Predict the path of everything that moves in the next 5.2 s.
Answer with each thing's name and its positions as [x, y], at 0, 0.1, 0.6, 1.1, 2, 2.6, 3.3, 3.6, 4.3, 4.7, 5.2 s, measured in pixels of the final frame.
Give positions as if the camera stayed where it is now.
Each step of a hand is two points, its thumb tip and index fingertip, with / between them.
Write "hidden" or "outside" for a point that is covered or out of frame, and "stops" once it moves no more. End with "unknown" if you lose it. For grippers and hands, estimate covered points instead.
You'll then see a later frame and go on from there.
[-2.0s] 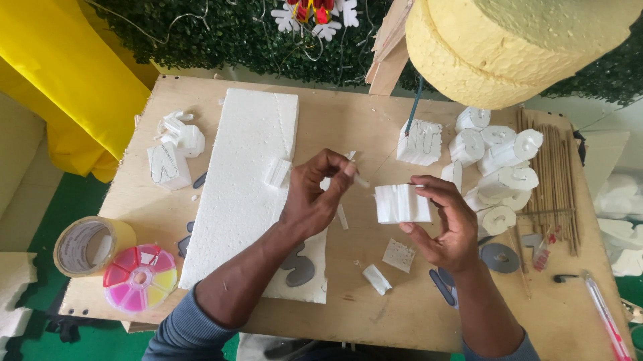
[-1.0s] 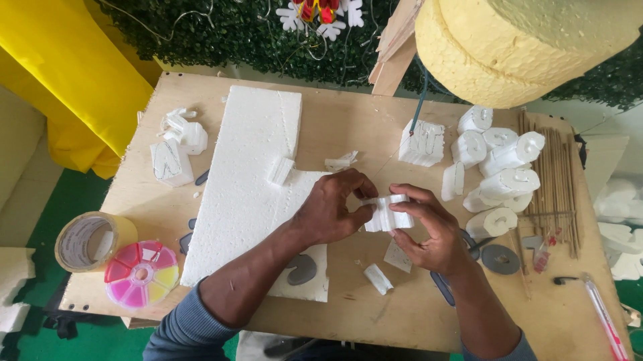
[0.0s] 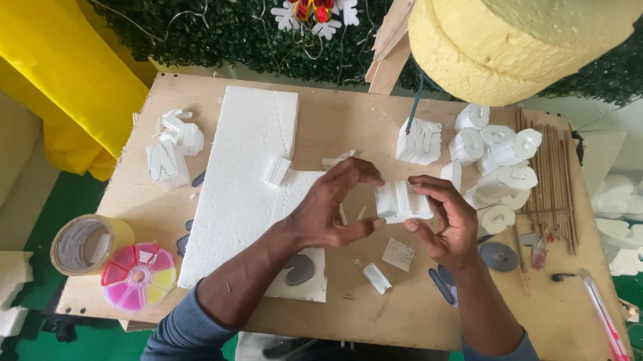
carved white foam letter block: [403, 202] [402, 204] [394, 209] [397, 205] [401, 194] [390, 193] [380, 192] [381, 196] [391, 196] [392, 190] [387, 184]
left hand: [377, 220]/[383, 185] [378, 228]/[391, 192] [384, 229]/[386, 205] [384, 223]/[390, 196] [375, 204]/[381, 169] [368, 191]/[380, 169] [373, 195]/[378, 171] [373, 198]/[377, 175] [370, 213]/[372, 187] [365, 221]/[373, 186] [364, 228]/[372, 197]
right hand: [406, 221]/[416, 190] [405, 222]/[413, 191] [399, 223]/[403, 196] [406, 214]/[407, 194] [406, 206]/[417, 193] [394, 211]/[402, 193] [387, 221]/[395, 201] [392, 217]/[399, 190] [393, 210]/[395, 183] [398, 202]/[392, 175] [391, 198]/[389, 170]

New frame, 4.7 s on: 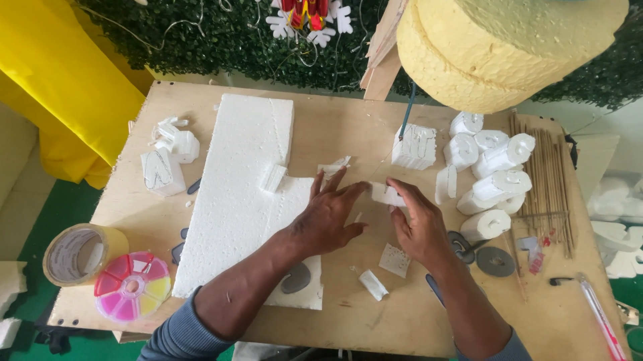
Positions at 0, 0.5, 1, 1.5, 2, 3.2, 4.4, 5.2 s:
left hand: [361, 226]/[368, 191] [360, 233]/[368, 202] [363, 235]/[372, 204] [363, 237]/[370, 205] [363, 238]/[371, 203] [364, 239]/[371, 201] stops
right hand: [393, 207]/[387, 179] [387, 203]/[384, 175] [386, 196]/[384, 173] stops

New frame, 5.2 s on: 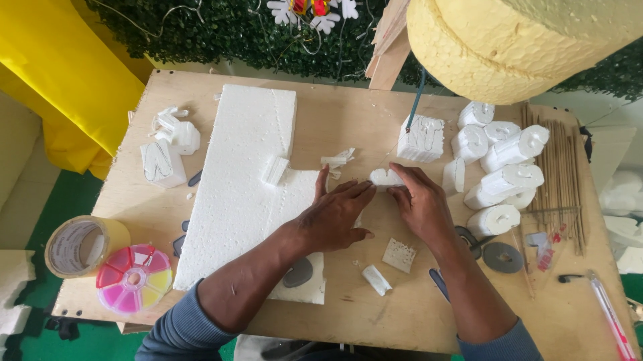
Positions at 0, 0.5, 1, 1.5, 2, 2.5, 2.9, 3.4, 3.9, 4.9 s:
right hand: [390, 188]/[390, 166] [391, 187]/[390, 165] [391, 188]/[391, 164] [391, 187]/[391, 164] [390, 187]/[392, 164] [392, 187]/[392, 164] [391, 188]/[392, 165] [390, 187]/[392, 164] [391, 186]/[395, 166] [392, 186]/[403, 167]

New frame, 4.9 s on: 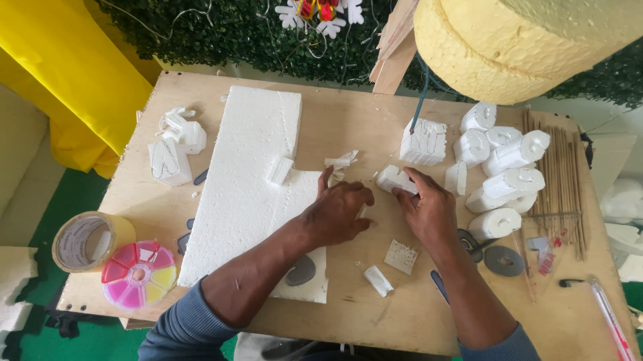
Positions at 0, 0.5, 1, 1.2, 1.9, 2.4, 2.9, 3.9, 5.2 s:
carved white foam letter block: [396, 180] [408, 190] [401, 207] [391, 206] [383, 210] [388, 206] [389, 207] [388, 203] [384, 192]
left hand: [367, 225]/[370, 203] [362, 182]/[365, 177] [390, 226]/[382, 189] [383, 215]/[379, 185] [379, 210]/[387, 184] [382, 228]/[384, 183] [381, 229]/[385, 183] [377, 222]/[384, 180] [377, 213]/[386, 171]
right hand: [394, 189]/[405, 170] [405, 200]/[417, 178] [395, 220]/[415, 196] [377, 238]/[406, 198] [399, 218]/[397, 194] [401, 216]/[399, 200] [417, 210]/[405, 188] [411, 211]/[407, 186] [395, 216]/[400, 197]

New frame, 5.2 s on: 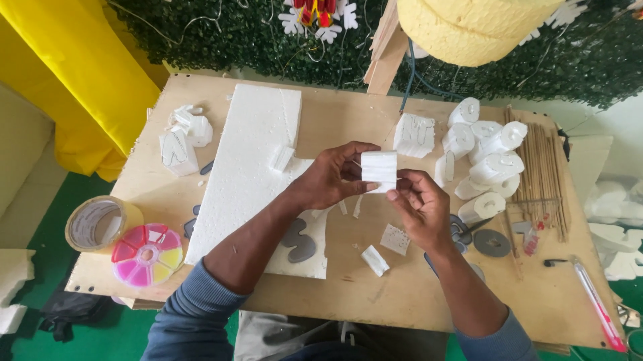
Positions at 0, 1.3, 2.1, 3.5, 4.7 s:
carved white foam letter block: [379, 171] [384, 172] [381, 172] [379, 180] [424, 186]
left hand: [372, 190]/[380, 151] [371, 183]/[378, 150] [375, 187]/[377, 152] [373, 190]/[372, 159] [366, 178]/[364, 171]
right hand: [389, 192]/[394, 176] [384, 198]/[401, 186] [389, 198]/[400, 184] [380, 202]/[390, 174] [424, 192]/[437, 173]

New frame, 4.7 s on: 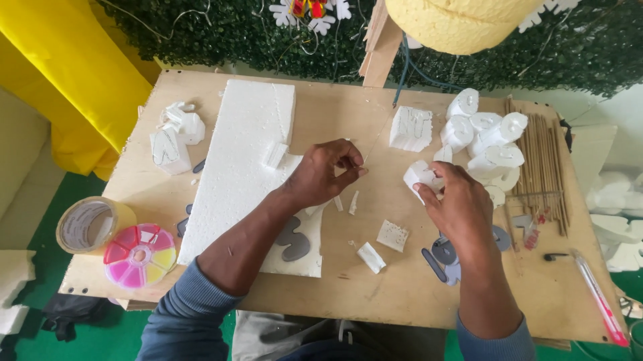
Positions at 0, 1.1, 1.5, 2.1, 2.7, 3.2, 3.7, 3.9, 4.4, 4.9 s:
carved white foam letter block: [422, 179] [419, 195] [422, 199] stops
curved white foam offcut: [371, 257] [368, 264] [367, 267] [425, 240] [440, 230] [434, 241] stops
thin square foam slice: [392, 236] [392, 236] [392, 236] [392, 236] [392, 236] [387, 234] [427, 240] [446, 222] [455, 264] [457, 257]
small ridged white foam block: [275, 154] [275, 154] [275, 154] [275, 154] [275, 154] [275, 154] [275, 154] [275, 154] [270, 151] [364, 203]
short white foam strip: [313, 209] [313, 209] [313, 209] [313, 209] [313, 209] [313, 209] [368, 223] [406, 261] [414, 265] [414, 265]
left hand: [361, 172]/[359, 165] outside outside outside [280, 239]/[277, 213] [320, 239]/[321, 213] [357, 237]/[359, 230] [394, 277]/[401, 250] [280, 170]/[273, 153] [350, 227]/[353, 208]
right hand: [421, 186]/[435, 166] [406, 206]/[404, 183] [370, 266]/[364, 237] [434, 230]/[428, 211] [450, 222]/[448, 204] [386, 248]/[387, 225] [418, 238]/[414, 231] [448, 231]/[450, 224] [440, 258]/[443, 246] [479, 262]/[480, 253]

